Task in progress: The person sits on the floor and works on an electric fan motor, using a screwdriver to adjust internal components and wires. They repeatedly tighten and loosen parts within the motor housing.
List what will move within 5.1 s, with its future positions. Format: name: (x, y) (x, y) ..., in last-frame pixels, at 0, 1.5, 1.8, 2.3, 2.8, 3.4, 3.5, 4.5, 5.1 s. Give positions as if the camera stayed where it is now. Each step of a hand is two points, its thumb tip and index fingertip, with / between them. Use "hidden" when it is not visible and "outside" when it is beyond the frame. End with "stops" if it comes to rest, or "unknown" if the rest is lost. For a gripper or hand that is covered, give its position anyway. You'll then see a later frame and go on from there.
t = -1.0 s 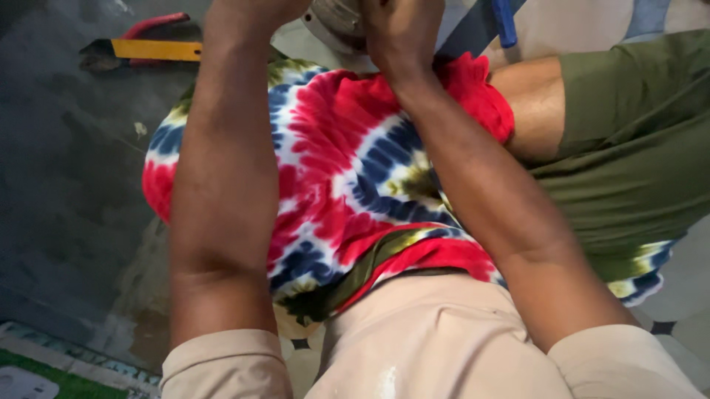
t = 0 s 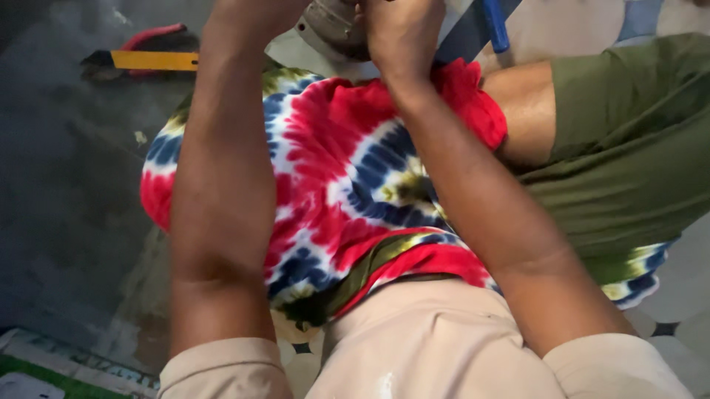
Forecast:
left hand: (358, 15)/(362, 2) outside outside outside outside outside outside outside outside
right hand: outside outside (377, 3)/(380, 3) (384, 22)/(398, 3) (385, 7)/outside (373, 4)/outside (372, 0)/outside (371, 7)/(368, 10) outside/(389, 4)

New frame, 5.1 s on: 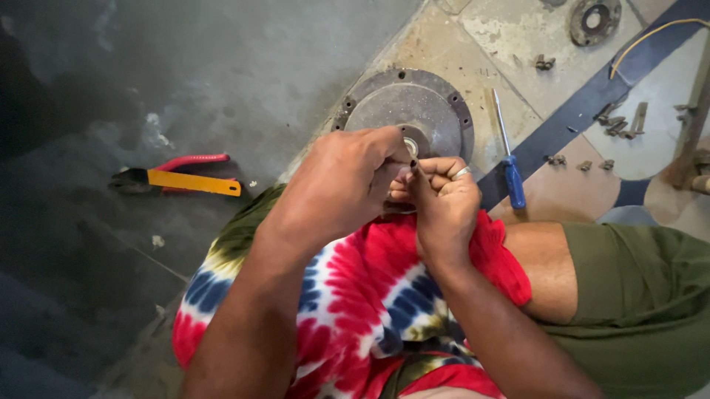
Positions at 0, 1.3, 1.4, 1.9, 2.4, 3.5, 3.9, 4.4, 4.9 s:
thin motor lead wires: (413, 165) (414, 157) (413, 158) (412, 161) (414, 157) (402, 151) (406, 153) (406, 147) (405, 140)
left hand: (392, 165)/(397, 157) (396, 177)/(406, 162) (398, 176)/(406, 162) (401, 170)/(405, 155) (408, 171)/(409, 154) (389, 158)/(389, 145) (392, 155)/(392, 146) (393, 145)/(390, 143) (391, 140)/(389, 132)
right hand: (415, 166)/(419, 169) (420, 157)/(433, 155) (421, 153)/(435, 149) (412, 159)/(412, 151) (412, 160)/(428, 152) (420, 163)/(429, 151) (424, 162)/(427, 153) (423, 161)/(425, 150) (419, 157)/(423, 149)

